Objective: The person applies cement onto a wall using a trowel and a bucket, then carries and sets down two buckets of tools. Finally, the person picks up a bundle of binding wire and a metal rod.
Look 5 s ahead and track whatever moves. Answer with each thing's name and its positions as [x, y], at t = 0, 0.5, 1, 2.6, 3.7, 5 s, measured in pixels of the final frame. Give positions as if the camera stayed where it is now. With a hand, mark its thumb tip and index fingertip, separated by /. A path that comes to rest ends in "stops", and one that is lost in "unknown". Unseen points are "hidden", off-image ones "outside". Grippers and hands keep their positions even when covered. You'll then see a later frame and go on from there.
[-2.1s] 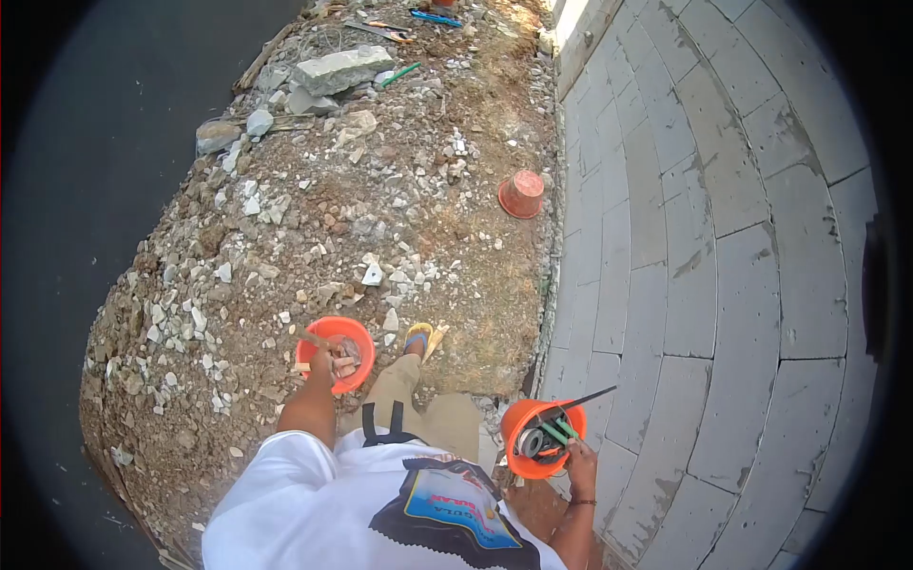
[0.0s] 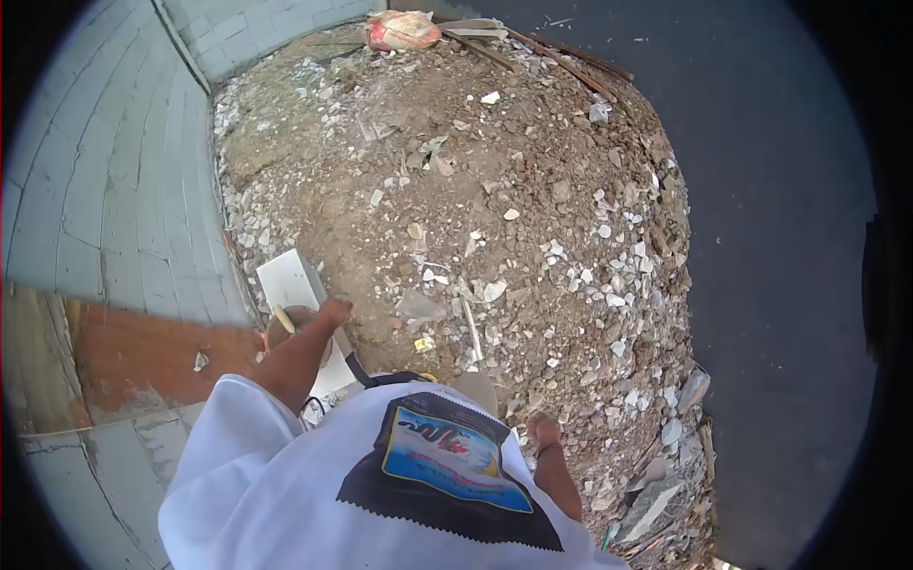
bundle of dark binding wire: [340, 56] [340, 56] [340, 56] [340, 56] [340, 56] [355, 34]
thin metal rod: hidden hidden [342, 44] [342, 44] [342, 44] [325, 20]
left hand: [353, 304]/[347, 306] [318, 233]/[322, 238] [267, 198]/[271, 204] [234, 32]/[235, 34] [333, 26]/[332, 29] [320, 7]/[323, 10]
right hand: [537, 411]/[533, 410] [493, 299]/[492, 302] [419, 146]/[422, 146] [310, 25]/[309, 25] [349, 37]/[348, 41] [351, 18]/[353, 23]

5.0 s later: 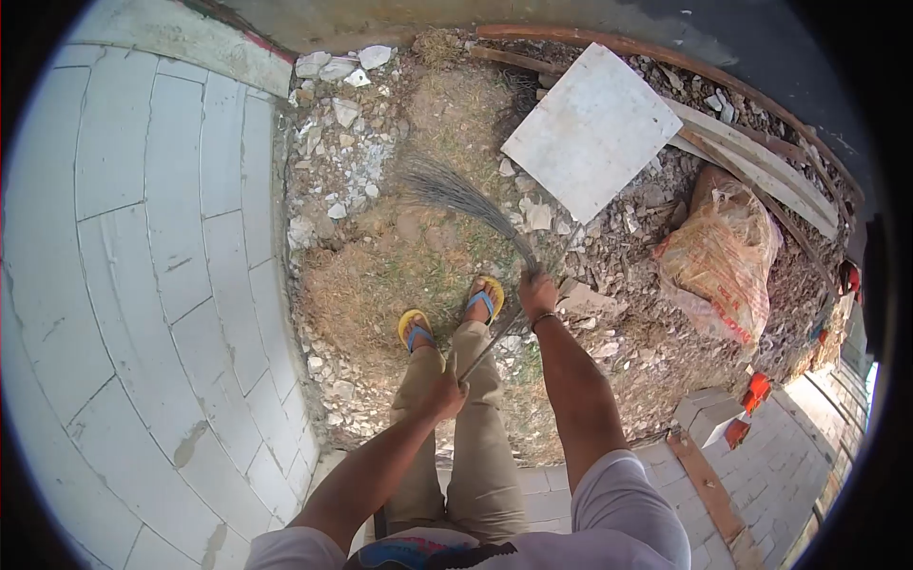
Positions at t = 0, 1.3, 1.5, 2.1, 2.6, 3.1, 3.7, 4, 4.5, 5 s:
bundle of dark binding wire: [519, 245] [740, 227] [708, 185] hidden hidden hidden hidden hidden hidden [793, 352]
thin metal rod: [492, 343] [468, 352] stops
right hand: [523, 260]/[534, 260] [775, 338]/[766, 336] [779, 368]/[780, 358] [731, 422]/[728, 413] unknown

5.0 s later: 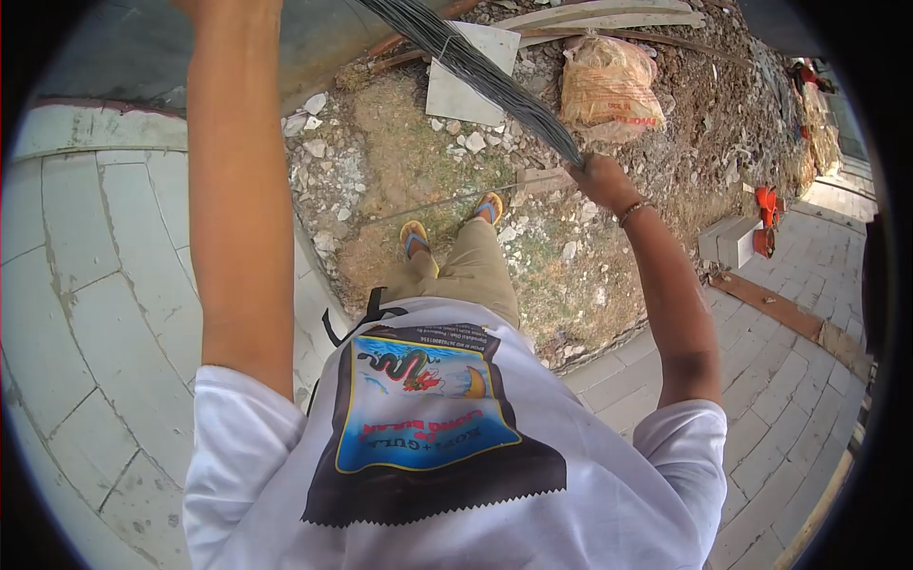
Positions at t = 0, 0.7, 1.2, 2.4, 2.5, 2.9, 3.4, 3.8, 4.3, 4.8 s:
bundle of dark binding wire: [464, 60] [604, 125] [557, 152] [519, 228] [537, 224] [600, 234] [566, 284] [539, 326] [543, 315] [513, 283]
thin metal rod: [449, 199] [449, 199] [449, 199] [449, 199] [449, 199] [449, 199] [449, 199] [449, 199] [479, 165] [299, 103]
right hand: [568, 170]/[582, 166] [571, 173]/[571, 174] [556, 182]/[557, 176] [503, 271]/[506, 266] [520, 258]/[523, 271] [573, 258]/[573, 279] [564, 289]/[566, 307] [539, 328]/[540, 329] [539, 319]/[542, 324] [515, 295]/[520, 301]

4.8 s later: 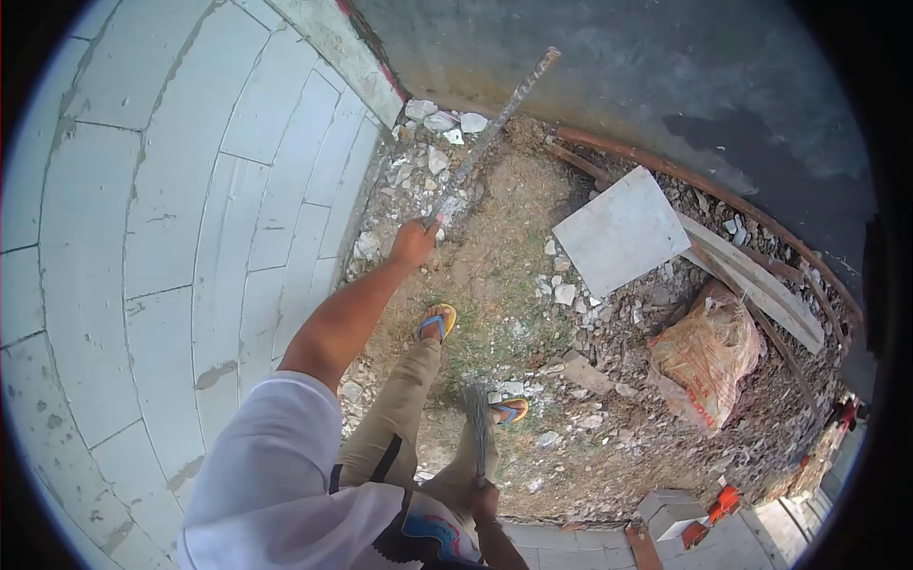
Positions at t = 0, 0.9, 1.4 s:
bundle of dark binding wire: [481, 463] [617, 430] [686, 463]
thin metal rod: [464, 171] [270, 491] [289, 503]
left hand: [438, 219]/[427, 231] [286, 467]/[305, 471] [288, 484]/[299, 480]
right hand: [472, 475]/[471, 480] [598, 432]/[598, 453] [665, 450]/[654, 464]

